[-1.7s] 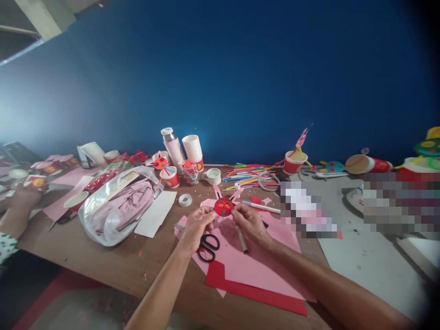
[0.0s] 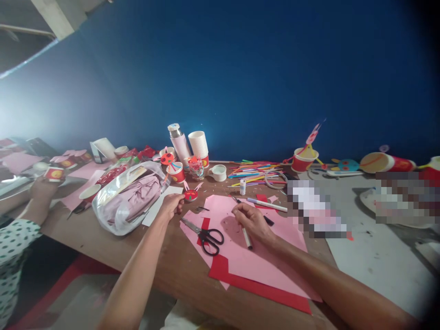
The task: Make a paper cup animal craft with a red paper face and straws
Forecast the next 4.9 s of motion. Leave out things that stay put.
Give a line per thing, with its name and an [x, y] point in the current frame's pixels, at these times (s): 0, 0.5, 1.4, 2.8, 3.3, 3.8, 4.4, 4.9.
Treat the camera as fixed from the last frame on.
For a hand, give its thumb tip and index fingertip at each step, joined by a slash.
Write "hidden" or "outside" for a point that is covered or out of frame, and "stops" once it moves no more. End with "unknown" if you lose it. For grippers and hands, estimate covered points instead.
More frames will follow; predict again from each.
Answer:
red paper cup with yellow emblem: [197, 140] [197, 140] [197, 140] [197, 140] [197, 140] [199, 140] [198, 133] [194, 118]
left hand: [184, 193]/[186, 196] [181, 202]/[181, 205] unknown

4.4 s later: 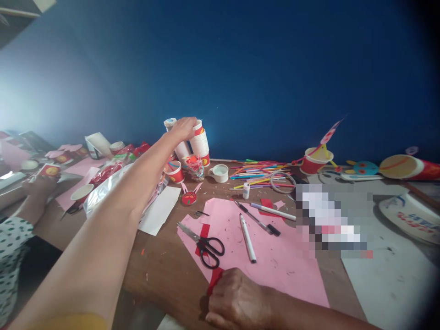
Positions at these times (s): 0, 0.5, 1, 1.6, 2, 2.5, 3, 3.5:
red paper cup with yellow emblem: [198, 129] [192, 113] [158, 235] [175, 261] [198, 233] [217, 216] [221, 227] [222, 229]
black-handled scissors: [202, 243] [202, 243] [202, 243] [202, 242] [248, 228] [273, 241] [268, 249] [273, 272]
left hand: [196, 131]/[196, 128] [187, 116]/[186, 116] [142, 250]/[144, 245] [160, 278]/[163, 277] [186, 247]/[189, 247] [215, 228]/[218, 228] [217, 237]/[217, 239] [217, 249]/[211, 210]
right hand: [207, 321]/[219, 316] [207, 321]/[221, 315] [211, 272]/[214, 272] [205, 254]/[209, 239] [250, 233]/[251, 226] [271, 239]/[277, 238] [261, 240]/[272, 244] [225, 248]/[226, 204]

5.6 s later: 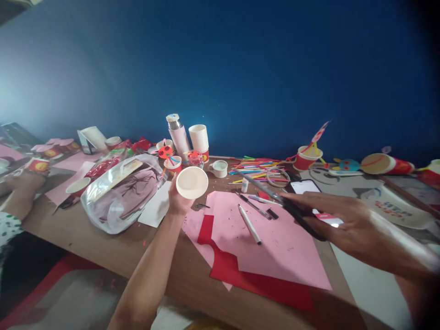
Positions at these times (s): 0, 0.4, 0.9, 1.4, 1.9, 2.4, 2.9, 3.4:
red paper cup with yellow emblem: [192, 183] [195, 187] [210, 194] [212, 194] [211, 194] [211, 194] [212, 195] [210, 185]
black-handled scissors: [285, 203] [228, 202] [235, 203] [236, 203] [237, 203] [235, 203] [235, 204] [229, 197]
left hand: [178, 174]/[188, 169] [186, 178]/[194, 172] [201, 177]/[207, 179] [203, 179]/[210, 178] [203, 178]/[211, 179] [203, 178]/[212, 179] [204, 179]/[211, 180] [196, 175]/[199, 176]
right hand: [300, 214]/[281, 193] [243, 209]/[230, 201] [245, 210]/[241, 213] [244, 211]/[239, 213] [243, 211]/[241, 215] [243, 212]/[239, 215] [239, 207]/[237, 210] [234, 202]/[232, 205]

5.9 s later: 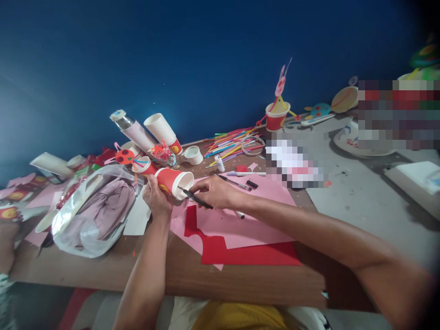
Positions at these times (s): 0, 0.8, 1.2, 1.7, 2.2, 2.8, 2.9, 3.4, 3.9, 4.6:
red paper cup with yellow emblem: [175, 182] [166, 186] [165, 186] [165, 187] [165, 187] [167, 187] [166, 187] [165, 187] [164, 187] [170, 186]
right hand: [195, 198]/[188, 200] [201, 200]/[196, 196] [192, 202]/[185, 201] [197, 202]/[191, 200] [193, 200]/[185, 199] [194, 204]/[189, 202] [189, 201]/[187, 202] [197, 203]/[192, 201] [190, 203]/[185, 201] [182, 197]/[184, 200]

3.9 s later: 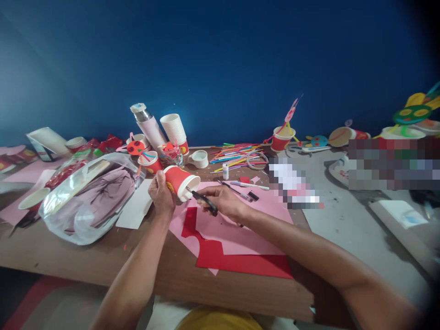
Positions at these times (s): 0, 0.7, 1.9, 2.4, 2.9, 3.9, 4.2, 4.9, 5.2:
red paper cup with yellow emblem: [181, 182] [187, 182] [200, 177] [207, 182] [202, 180] [192, 176] [197, 177] [189, 176] [198, 175]
black-handled scissors: [199, 196] [201, 194] [190, 190] [211, 154] [208, 161] [206, 191] [209, 190] [201, 187] [203, 188]
left hand: [159, 173]/[170, 175] [166, 173]/[175, 174] [151, 168]/[168, 164] [213, 193]/[196, 166] unknown
right hand: [199, 202]/[193, 200] [196, 195]/[195, 198] [200, 200]/[187, 187] [214, 172]/[208, 155] [211, 178]/[204, 159] [214, 195]/[212, 196] [216, 195]/[214, 196] [201, 185]/[204, 192] [208, 193]/[205, 192]

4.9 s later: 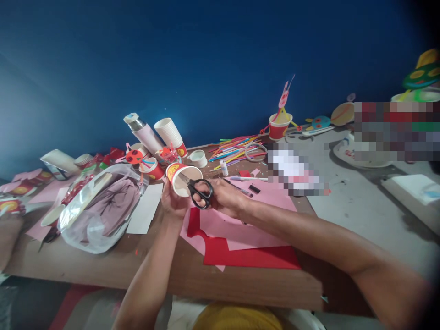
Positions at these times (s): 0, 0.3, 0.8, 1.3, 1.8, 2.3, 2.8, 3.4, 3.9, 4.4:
red paper cup with yellow emblem: [184, 178] [192, 176] [184, 184] [161, 180] [172, 175] [182, 184] [179, 178] [184, 181] [174, 180] [174, 180]
black-handled scissors: [195, 188] [200, 188] [199, 191] [200, 187] [199, 182] [206, 190] [217, 174] [207, 172] [207, 171] [207, 187]
left hand: [169, 178]/[180, 170] [176, 177]/[183, 170] [167, 174]/[178, 172] [155, 180]/[164, 172] [160, 180]/[165, 171] [171, 187]/[174, 173] [165, 182]/[174, 174] [179, 194]/[180, 173] [173, 191]/[173, 172] [176, 197]/[170, 174]
right hand: [194, 186]/[198, 193] [204, 192]/[202, 192] [201, 195]/[195, 195] [207, 189]/[195, 190] [212, 185]/[195, 176] [218, 192]/[209, 191] [232, 177]/[224, 178] [221, 176]/[210, 173] [222, 177]/[210, 172] [223, 192]/[213, 192]

